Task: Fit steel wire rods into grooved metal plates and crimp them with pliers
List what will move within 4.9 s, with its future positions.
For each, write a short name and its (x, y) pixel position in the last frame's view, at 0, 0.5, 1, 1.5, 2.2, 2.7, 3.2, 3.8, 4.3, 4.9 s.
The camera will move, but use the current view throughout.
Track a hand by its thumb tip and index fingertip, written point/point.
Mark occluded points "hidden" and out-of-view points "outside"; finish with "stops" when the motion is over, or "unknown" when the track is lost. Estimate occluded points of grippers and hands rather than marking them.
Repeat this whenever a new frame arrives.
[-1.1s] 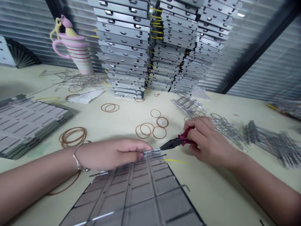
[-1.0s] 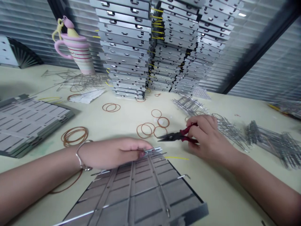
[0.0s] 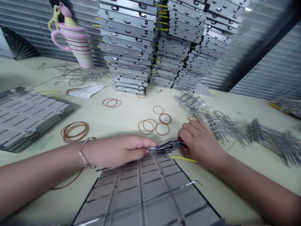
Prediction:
red-handled pliers: (174, 145) (175, 148) (174, 148) (173, 151) (178, 148) (180, 150) (177, 146) (159, 152) (158, 154) (173, 126)
grooved metal plate with yellow wire: (143, 195) (143, 199) (144, 196) (141, 190) (145, 190) hidden hidden (89, 210) (72, 214) (72, 191)
left hand: (149, 153)/(159, 156) (154, 156)/(161, 164) (154, 156)/(160, 164) (151, 155)/(161, 160) (153, 155)/(155, 164) unknown
right hand: (186, 142)/(182, 141) (187, 146)/(184, 146) (186, 145)/(185, 145) (187, 146)/(183, 146) (191, 148)/(186, 145) (192, 149)/(188, 147) (191, 144)/(186, 143) (167, 140)/(156, 140) (164, 138)/(157, 143) (183, 121)/(180, 125)

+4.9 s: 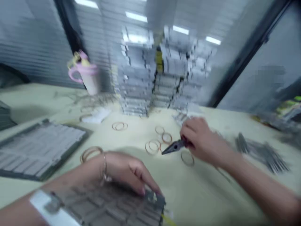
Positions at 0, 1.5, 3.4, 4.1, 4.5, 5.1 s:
red-handled pliers: (178, 145) (185, 160) (178, 159) (180, 159) (189, 154) (193, 153)
grooved metal plate with yellow wire: (108, 207) (134, 106) hidden (135, 36) (140, 34) (140, 34)
left hand: (148, 199)/(164, 199) (107, 68)/(113, 77) unknown
right hand: (185, 141)/(184, 144) (185, 155)/(181, 145) (171, 154)/(173, 153) (174, 160)/(173, 158) (175, 160)/(174, 155) (192, 131)/(191, 125)

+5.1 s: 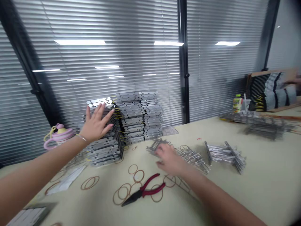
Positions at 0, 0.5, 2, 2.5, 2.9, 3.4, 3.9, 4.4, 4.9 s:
grooved metal plate with yellow wire: (26, 217) (26, 217) hidden hidden (110, 211) (119, 209) (123, 208) (124, 207) (125, 208)
steel wire rod grid: hidden (162, 148) (179, 161) (163, 185) (165, 177) (161, 166) (128, 206) (130, 206) (130, 207)
left hand: (113, 123)/(114, 111) (116, 131)/(118, 120) unknown
right hand: (158, 162)/(157, 156) (159, 162)/(158, 151) (171, 136)/(169, 137) (149, 170)/(153, 171) (167, 186)/(155, 165) (161, 173)/(155, 155) (129, 218)/(118, 187) (132, 216)/(121, 196) (132, 216)/(123, 198)

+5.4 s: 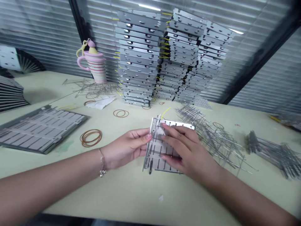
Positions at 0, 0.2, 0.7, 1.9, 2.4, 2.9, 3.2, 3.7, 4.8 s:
red-handled pliers: hidden hidden hidden (168, 144) (160, 147) (170, 137) (168, 144) (167, 146) (169, 150)
grooved metal plate with yellow wire: (168, 146) (168, 145) (169, 146) (136, 193) (126, 191) (130, 182) (129, 179) (131, 181) (127, 191)
steel wire rod grid: (165, 146) (164, 145) (165, 146) (136, 193) (128, 191) (130, 182) (130, 177) (130, 180) (127, 189)
left hand: (154, 137)/(163, 131) (154, 137)/(162, 130) (156, 138)/(162, 135) (152, 156)/(156, 163) (148, 161)/(150, 168) (142, 155)/(145, 161) (141, 152)/(146, 158) (142, 151)/(146, 157) (144, 155)/(150, 161)
right hand: (165, 156)/(161, 140) (164, 160)/(160, 144) (160, 159)/(156, 147) (181, 154)/(177, 143) (176, 163)/(177, 157) (183, 141)/(174, 139) (183, 142)/(179, 144) (176, 145)/(173, 139) (178, 147)/(177, 147)

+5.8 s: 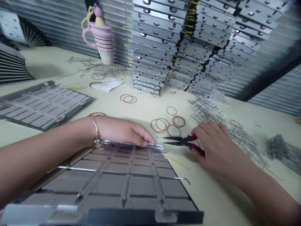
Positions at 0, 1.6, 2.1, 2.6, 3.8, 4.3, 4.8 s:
red-handled pliers: (184, 141) (174, 138) (167, 136) (166, 137) (183, 139) (185, 138) (185, 138)
grooved metal plate with yellow wire: (125, 179) hidden (90, 175) (100, 175) (131, 156) (170, 110) (187, 75)
steel wire rod grid: (127, 175) hidden (93, 173) (101, 172) (131, 156) (170, 110) hidden
right hand: (200, 147)/(194, 142) (191, 131)/(179, 123) (181, 127)/(165, 120) (162, 121)/(166, 117) (192, 161)/(183, 141) (201, 119)/(189, 113) (190, 86)/(194, 83)

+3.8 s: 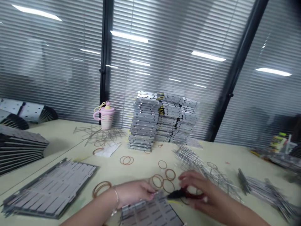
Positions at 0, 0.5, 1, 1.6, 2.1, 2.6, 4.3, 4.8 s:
grooved metal plate with yellow wire: (150, 213) (167, 171) (170, 136) (190, 143) (173, 150) (162, 145) (171, 146) (171, 146)
steel wire rod grid: (150, 213) (167, 171) hidden hidden (173, 150) (162, 145) (171, 146) (171, 146)
left hand: (157, 201)/(158, 203) (153, 168)/(157, 185) (155, 174)/(156, 183) (159, 180)/(158, 186) (159, 184)/(157, 186) (160, 184)/(158, 186) unknown
right hand: (190, 210)/(180, 192) (186, 171)/(178, 168) (174, 141)/(176, 139) (194, 149)/(196, 147) (176, 153)/(177, 149) (161, 154)/(161, 150) (210, 171)/(206, 164) (233, 218)/(203, 177)

